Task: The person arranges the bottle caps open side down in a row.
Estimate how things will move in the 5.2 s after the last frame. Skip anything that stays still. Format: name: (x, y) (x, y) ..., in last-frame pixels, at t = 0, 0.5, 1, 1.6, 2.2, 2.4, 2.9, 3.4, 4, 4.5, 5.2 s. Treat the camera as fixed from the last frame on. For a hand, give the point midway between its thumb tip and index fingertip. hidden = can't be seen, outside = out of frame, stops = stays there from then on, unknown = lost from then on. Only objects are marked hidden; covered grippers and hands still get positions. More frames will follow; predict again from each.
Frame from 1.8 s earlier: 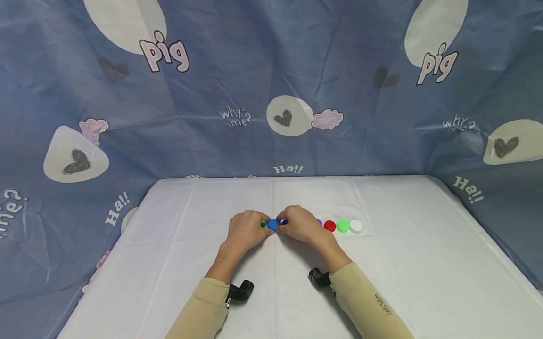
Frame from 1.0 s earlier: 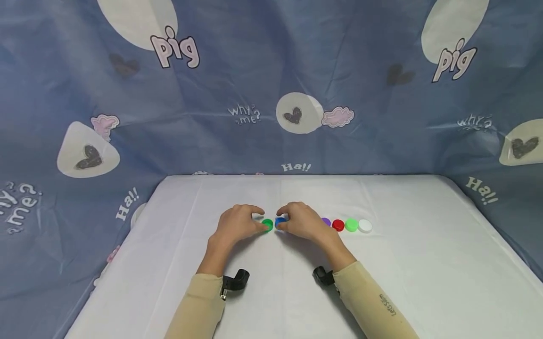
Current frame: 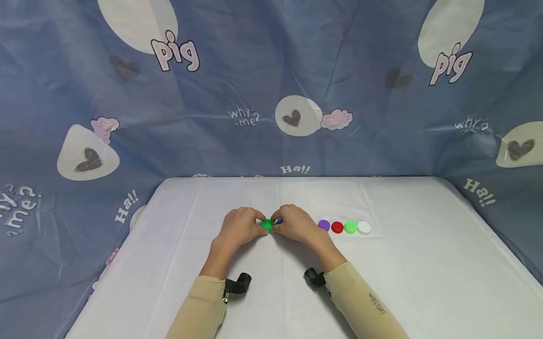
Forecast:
dark green bottle cap: (266, 225) (268, 217) (273, 214) (271, 209) (269, 204) (270, 204) (272, 207) (274, 207) (269, 207) (269, 208) (267, 216)
left hand: (261, 226) (263, 219) (266, 215) (266, 209) (263, 206) (263, 208) (265, 215) (269, 207) (265, 209) (264, 210) (262, 218)
right hand: (265, 227) (264, 218) (267, 215) (268, 210) (268, 205) (268, 206) (271, 208) (274, 207) (269, 207) (265, 209) (264, 217)

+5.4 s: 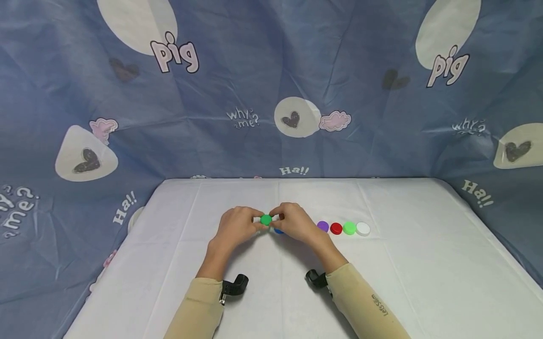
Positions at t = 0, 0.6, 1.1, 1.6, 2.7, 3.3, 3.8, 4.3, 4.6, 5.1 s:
white bottle cap: (253, 230) (253, 230) (253, 230) (253, 230) (248, 226) (249, 221) (251, 217) (251, 215) (248, 212) (253, 211)
left hand: (261, 223) (261, 228) (261, 228) (244, 228) (241, 227) (240, 222) (243, 218) stops
right hand: (263, 221) (264, 227) (265, 226) (255, 225) (248, 226) (246, 221) (246, 218) (247, 216) (246, 212) (250, 210)

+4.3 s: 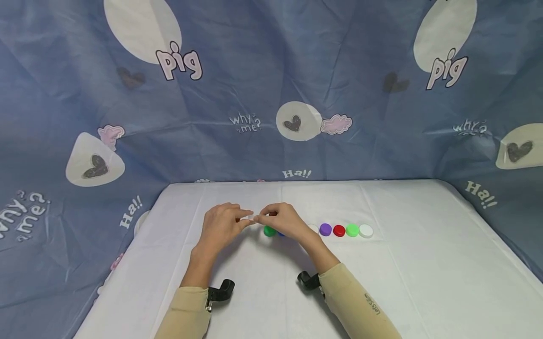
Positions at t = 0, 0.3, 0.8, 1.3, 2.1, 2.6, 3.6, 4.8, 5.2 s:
white bottle cap: (254, 218) (251, 215) (256, 213) (259, 216) (260, 215) (255, 211) (255, 216) (255, 229) (255, 229)
left hand: (247, 218) (247, 216) (249, 219) (252, 222) (254, 216) (248, 213) (249, 218) (250, 231) (251, 230)
right hand: (250, 218) (249, 215) (253, 212) (256, 212) (258, 213) (255, 211) (253, 217) (255, 230) (256, 230)

